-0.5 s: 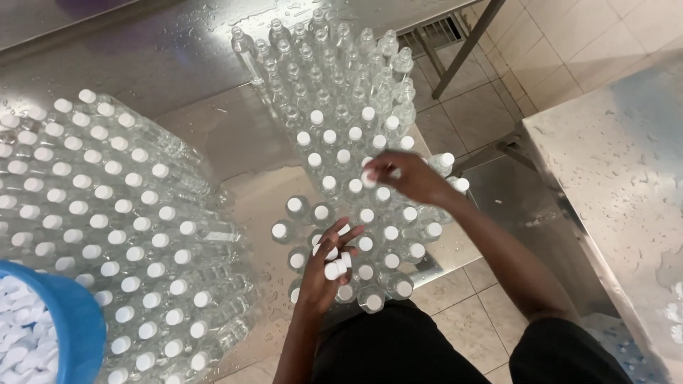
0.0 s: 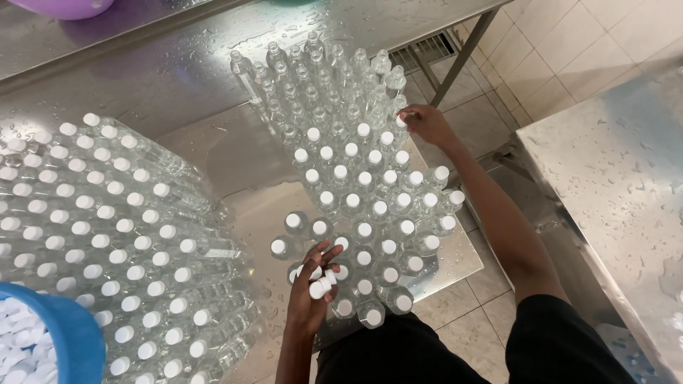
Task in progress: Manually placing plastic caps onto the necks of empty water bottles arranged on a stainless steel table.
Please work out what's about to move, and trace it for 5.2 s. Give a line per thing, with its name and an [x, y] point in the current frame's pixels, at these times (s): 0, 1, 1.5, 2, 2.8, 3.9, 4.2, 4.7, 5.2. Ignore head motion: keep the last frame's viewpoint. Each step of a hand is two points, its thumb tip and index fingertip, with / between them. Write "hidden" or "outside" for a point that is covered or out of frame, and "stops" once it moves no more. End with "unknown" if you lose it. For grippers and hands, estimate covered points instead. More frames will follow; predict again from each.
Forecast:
handful of white bottle caps: [321, 284] [324, 287] [324, 294] [310, 293] [289, 312] [298, 304] [273, 331] [262, 335] [266, 332]
white bottle cap: hidden hidden [318, 269] [330, 139] [337, 123] stops
white bottle cap: hidden hidden hidden hidden hidden [291, 172] [296, 126] stops
left hand: [317, 256]/[327, 242] [309, 245]/[329, 270] [293, 247]/[330, 269] [310, 266]/[313, 258] [287, 290]/[289, 277] [276, 269]/[295, 248] [261, 310]/[265, 292] [260, 322]/[256, 304] [270, 322]/[261, 299]
right hand: [405, 115]/[399, 117] [369, 157]/[362, 136] [319, 275]/[320, 262] [326, 144]/[325, 137] [333, 126]/[330, 127] [292, 184]/[283, 168] [289, 136]/[291, 123] [284, 123]/[291, 125] [285, 126]/[291, 126]

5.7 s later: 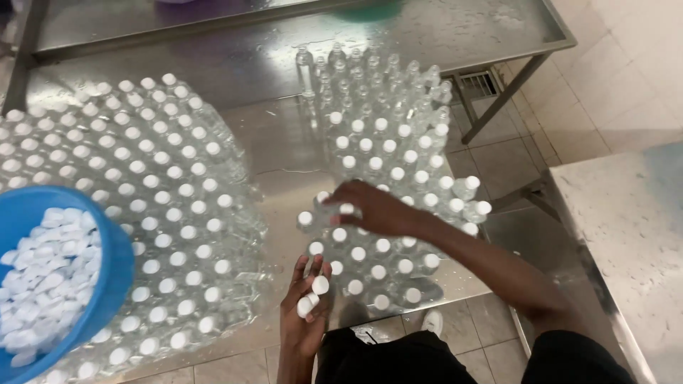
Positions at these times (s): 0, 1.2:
handful of white bottle caps: [309, 301] [447, 327]
white bottle cap: [320, 285] [531, 144]
left hand: [312, 280]/[305, 261] [434, 323]/[428, 323]
right hand: [336, 220]/[322, 204] [535, 149]/[520, 137]

